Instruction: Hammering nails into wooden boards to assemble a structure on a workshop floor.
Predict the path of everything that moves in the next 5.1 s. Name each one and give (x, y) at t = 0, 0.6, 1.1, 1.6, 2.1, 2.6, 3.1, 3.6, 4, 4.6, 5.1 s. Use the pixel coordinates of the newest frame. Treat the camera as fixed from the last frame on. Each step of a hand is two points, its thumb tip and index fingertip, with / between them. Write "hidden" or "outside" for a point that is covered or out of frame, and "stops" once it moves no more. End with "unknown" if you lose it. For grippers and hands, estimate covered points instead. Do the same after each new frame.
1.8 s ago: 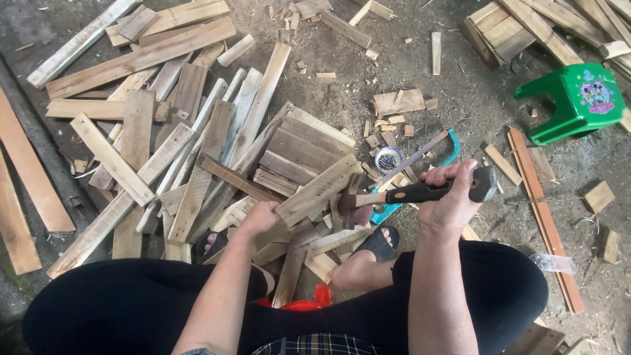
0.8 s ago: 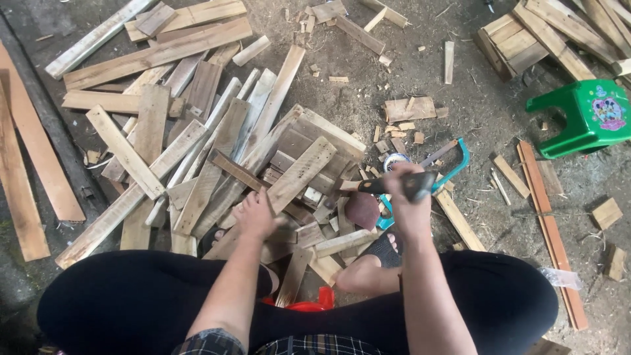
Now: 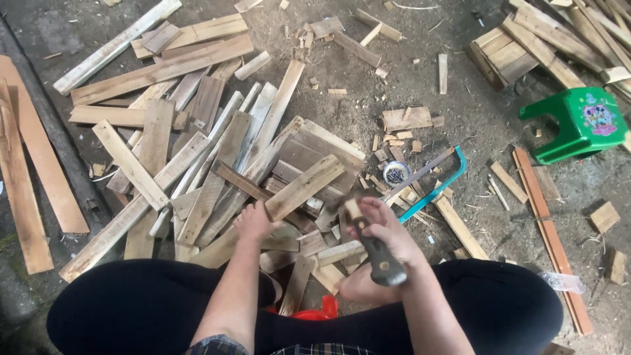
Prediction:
claw hammer with black grip: (369, 237) (368, 204) (360, 215) (364, 211) (372, 212) (345, 212) (345, 213) (343, 212) (347, 206) (365, 215) (381, 216)
pale wooden plank with nails: (272, 208) (273, 211) (273, 211) (278, 213) (287, 208) (281, 206) (278, 205) (278, 203) (279, 200) (284, 192) (290, 188)
left hand: (283, 222)/(264, 208) (276, 227)/(266, 214) (276, 225)/(266, 212) (276, 227)/(266, 213) (286, 223)/(275, 210) (282, 219)/(274, 209) (281, 220)/(269, 209) (281, 215)/(269, 201) (285, 218)/(266, 202) (277, 206)/(277, 210) (282, 204)/(280, 204)
right hand: (360, 233)/(362, 198) (360, 218)/(365, 217) (354, 222)/(363, 214) (355, 223)/(365, 210) (363, 220)/(363, 219) (341, 223)/(341, 225) (341, 214)/(340, 225) (339, 220)/(339, 227) (342, 214)/(344, 212) (386, 237)/(353, 213) (368, 213)/(366, 212)

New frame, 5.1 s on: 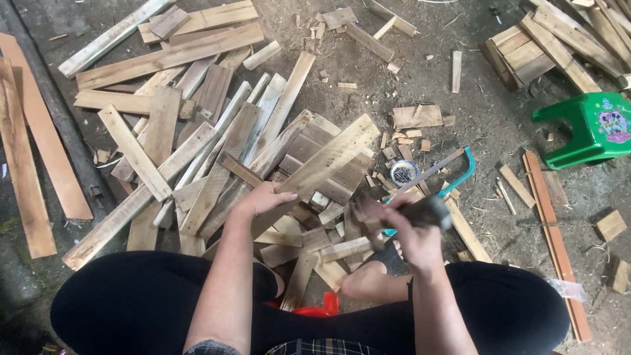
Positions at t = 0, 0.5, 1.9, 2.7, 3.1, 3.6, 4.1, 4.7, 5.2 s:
claw hammer with black grip: (396, 214) (425, 190) (377, 193) (367, 225) (362, 229) (349, 216) (353, 223) (357, 224) (384, 197)
pale wooden plank with nails: (301, 182) (325, 197) (293, 186) (289, 189) (290, 188) (297, 195) (296, 198) (299, 200) (297, 205)
left hand: (293, 198)/(289, 198) (320, 215)/(314, 220) (283, 205)/(281, 199) (281, 205)/(280, 202) (283, 206)/(281, 206) (290, 216)/(286, 218) (293, 219)/(287, 222) stops
right hand: (383, 210)/(381, 210) (453, 152)/(445, 157) (437, 166)/(416, 178) (396, 221)/(412, 224) (351, 230)/(353, 225) (328, 216)/(337, 214) (325, 210)/(340, 214) (327, 216)/(342, 219) (354, 207)/(362, 204)

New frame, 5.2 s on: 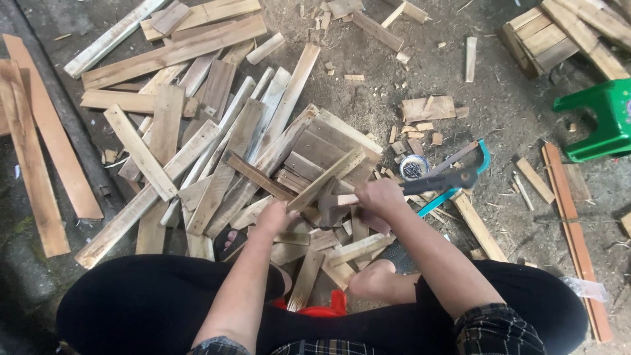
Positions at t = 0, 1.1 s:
claw hammer with black grip: (392, 190) (367, 232)
left hand: (297, 216)/(290, 214) (299, 201)/(289, 216)
right hand: (361, 201)/(369, 198) (336, 221)/(346, 223)

